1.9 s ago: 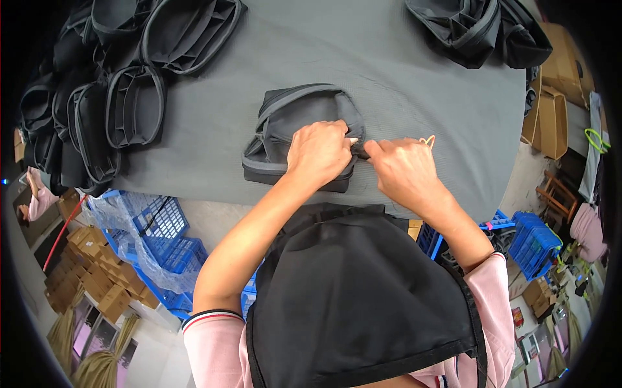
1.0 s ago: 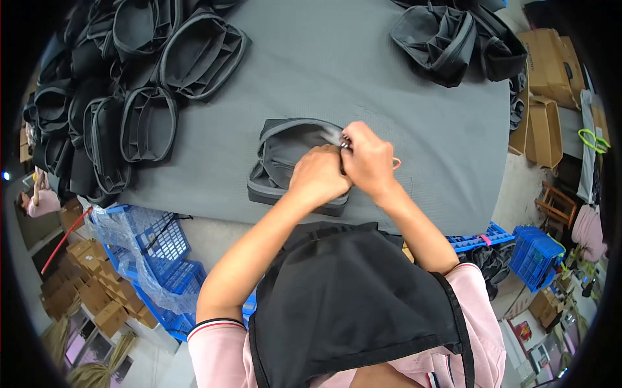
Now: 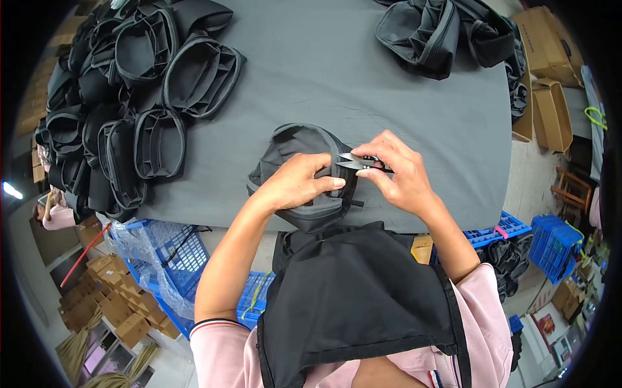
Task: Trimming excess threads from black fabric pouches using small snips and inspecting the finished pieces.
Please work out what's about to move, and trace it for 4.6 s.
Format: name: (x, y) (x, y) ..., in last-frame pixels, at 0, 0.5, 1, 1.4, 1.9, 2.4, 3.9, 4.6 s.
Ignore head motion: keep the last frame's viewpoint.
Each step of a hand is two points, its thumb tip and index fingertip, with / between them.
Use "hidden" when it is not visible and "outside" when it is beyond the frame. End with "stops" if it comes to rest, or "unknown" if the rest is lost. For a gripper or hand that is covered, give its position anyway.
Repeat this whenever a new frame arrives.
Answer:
black fabric pouch with gray zipper: (301, 173) (302, 174) (313, 177) (317, 179) (341, 175) (122, 102) (112, 109) (112, 109)
black fabric pouch with gray zipper: (418, 37) (418, 37) (418, 37) (418, 37) (418, 37) (418, 37) (296, 109) (299, 124)
small black thread snips with orange cord: (363, 163) (353, 166) (370, 183) (354, 187) (361, 193) (398, 160) (351, 140) (371, 152)
left hand: (343, 184)/(334, 179) (341, 193)/(335, 183) (328, 162)/(329, 157) (332, 159)/(339, 152) (334, 162)/(338, 160) (79, 114)/(79, 111) (335, 123)/(317, 138) (341, 140)/(327, 155)
right hand: (365, 171)/(359, 154) (362, 172)/(359, 159) (368, 188)/(367, 172) (361, 191)/(358, 178) (367, 196)/(362, 184) (386, 163)/(391, 145) (340, 132)/(346, 138) (371, 160)/(376, 145)

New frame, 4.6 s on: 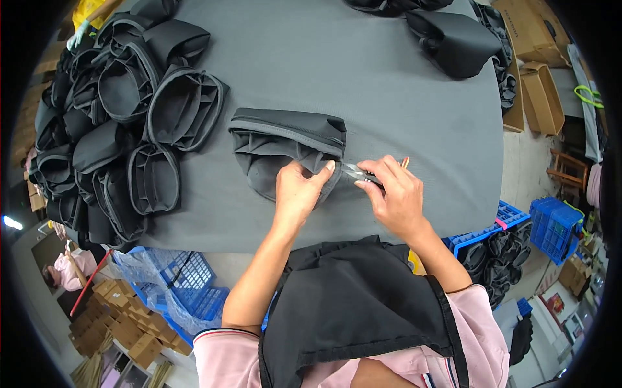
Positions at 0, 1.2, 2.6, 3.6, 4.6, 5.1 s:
black fabric pouch with gray zipper: (287, 150) (289, 151) (293, 168) (289, 178) (292, 188) (279, 193)
small black thread snips with orange cord: (362, 175) (362, 174) (359, 158) (356, 185) (363, 181) (352, 175)
left hand: (331, 163)/(318, 178) (335, 166)/(316, 178) (342, 211)/(340, 204) (336, 196)/(329, 212) (346, 193)/(326, 221) (336, 202)/(316, 224)
right hand: (362, 182)/(366, 168) (367, 181)/(366, 167) (333, 164)/(344, 168) (356, 194)/(354, 183) (349, 191)/(355, 189) (337, 190)/(334, 188)

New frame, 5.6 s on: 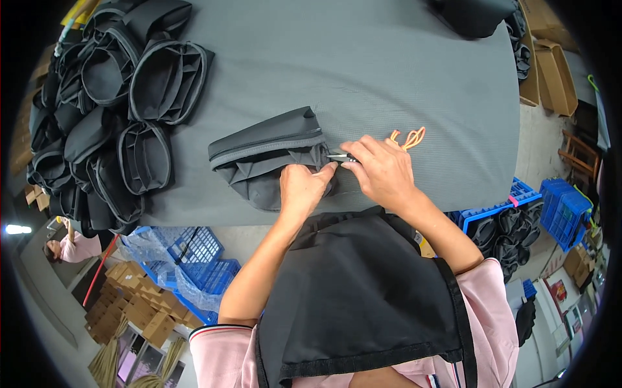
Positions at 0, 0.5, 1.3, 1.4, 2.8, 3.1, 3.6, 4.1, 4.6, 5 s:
black fabric pouch with gray zipper: (270, 157) (269, 155) (269, 150) (266, 150) (295, 181) (293, 189) (294, 199) (287, 198) stops
small black thread snips with orange cord: (344, 157) (337, 155) hidden hidden (331, 126) (328, 132) (325, 140) stops
left hand: (332, 165)/(312, 190) (331, 164)/(313, 183) (337, 159)/(320, 172) (334, 156)/(320, 169) (300, 140)/(297, 124) (297, 145)/(298, 137) (298, 163)/(298, 159) (295, 136)/(286, 143) (300, 158)/(298, 158) (291, 137)/(293, 133)
right hand: (350, 162)/(349, 146) (351, 157)/(346, 147) (335, 136)/(336, 134) (346, 133)/(344, 134) (322, 146)/(331, 137) (326, 152)/(327, 149) (319, 165)/(319, 165) stops

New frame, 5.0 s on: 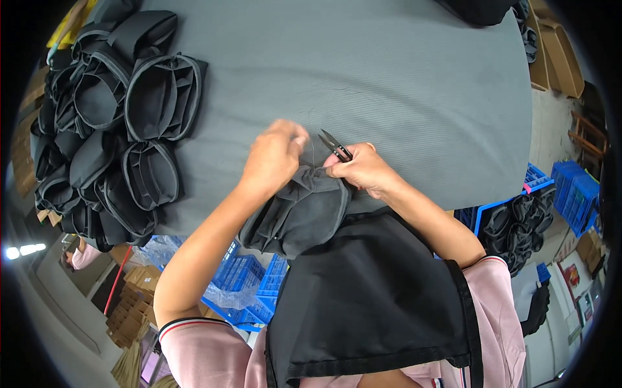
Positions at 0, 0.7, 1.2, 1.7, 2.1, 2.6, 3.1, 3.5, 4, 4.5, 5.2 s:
black fabric pouch with gray zipper: (296, 210) (292, 195) (304, 209) (311, 215) (306, 190) (288, 169) (279, 171) (281, 166) stops
small black thread snips with orange cord: (336, 146) (334, 153) (356, 153) (351, 164) (328, 95) (353, 142) (353, 154) (379, 182) (357, 177) (360, 178) (387, 177)
left hand: (298, 144)/(300, 138) (347, 232)/(338, 204) (293, 252)/(299, 235) (320, 264)/(319, 238) (297, 200)/(290, 148) (315, 183)/(308, 151) (328, 189)/(319, 155) (327, 181)/(325, 155) (329, 178)/(327, 155) (330, 178)/(326, 155) (327, 173)/(321, 147)
right hand: (329, 171)/(331, 169) (333, 166)/(335, 154) (335, 178)/(325, 173) (335, 182)/(328, 175) (313, 114)/(303, 115) (332, 150)/(346, 152) (338, 170)/(344, 175) (370, 187)/(370, 171) (367, 182)/(363, 172) (370, 183)/(366, 174) (374, 180)/(377, 167)

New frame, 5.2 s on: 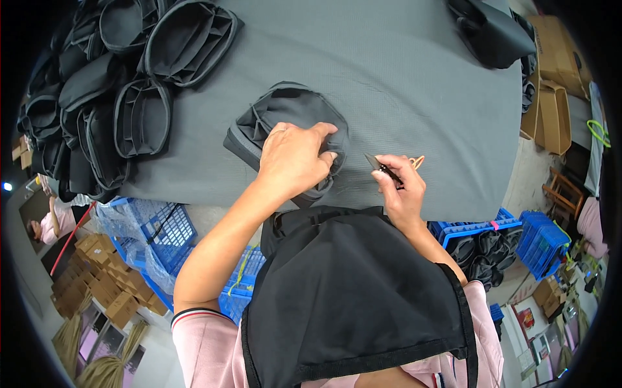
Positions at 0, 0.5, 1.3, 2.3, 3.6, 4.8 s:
black fabric pouch with gray zipper: (287, 136) (302, 158) (307, 171) (287, 123) (292, 143) (341, 154)
small black thread snips with orange cord: (385, 171) (369, 144) (365, 160) (341, 147) (316, 130) (322, 194)
left hand: (329, 154)/(329, 129) (335, 142)/(322, 104) (320, 134)/(311, 120) (277, 191)/(257, 187) (274, 142)/(264, 127) (288, 176)/(282, 156)
right hand: (371, 172)/(377, 160) (349, 157)/(356, 151) (348, 172)/(354, 165) (335, 152)/(327, 140) (320, 130)/(298, 120) (325, 200)/(324, 179)

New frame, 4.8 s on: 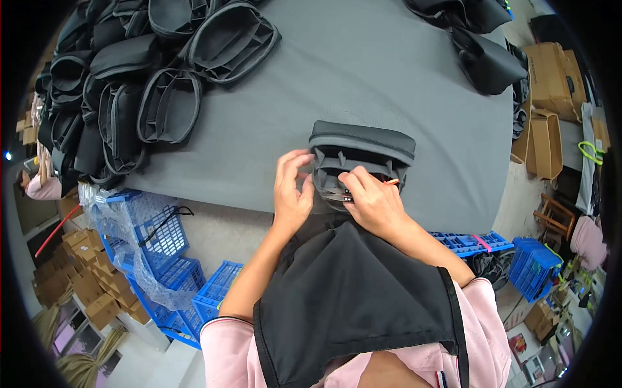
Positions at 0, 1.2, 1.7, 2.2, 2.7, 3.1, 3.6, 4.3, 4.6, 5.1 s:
black fabric pouch with gray zipper: (361, 160) (385, 177) (381, 167) (378, 180) (388, 173) (379, 169) (381, 172) (381, 181) stops
small black thread snips with orange cord: (340, 195) (427, 155) (425, 165) (411, 176) (405, 183) (407, 195) (413, 199) (408, 215) (406, 218) (405, 219)
left hand: (308, 178)/(307, 158) (370, 186)/(383, 168) (375, 175)/(380, 154) (372, 192)/(376, 176) (380, 180)/(379, 175) (371, 193)/(372, 187) (371, 205)/(373, 201) (377, 220)/(369, 230) stops
right hand: (342, 201)/(345, 180) (417, 175)/(406, 161) (411, 173)/(423, 153) (395, 190)/(403, 170) (406, 178)/(413, 176) (405, 195)/(393, 184) (410, 207)/(411, 194) (415, 228)/(426, 216) (414, 229)/(424, 217) (410, 228)/(418, 218)

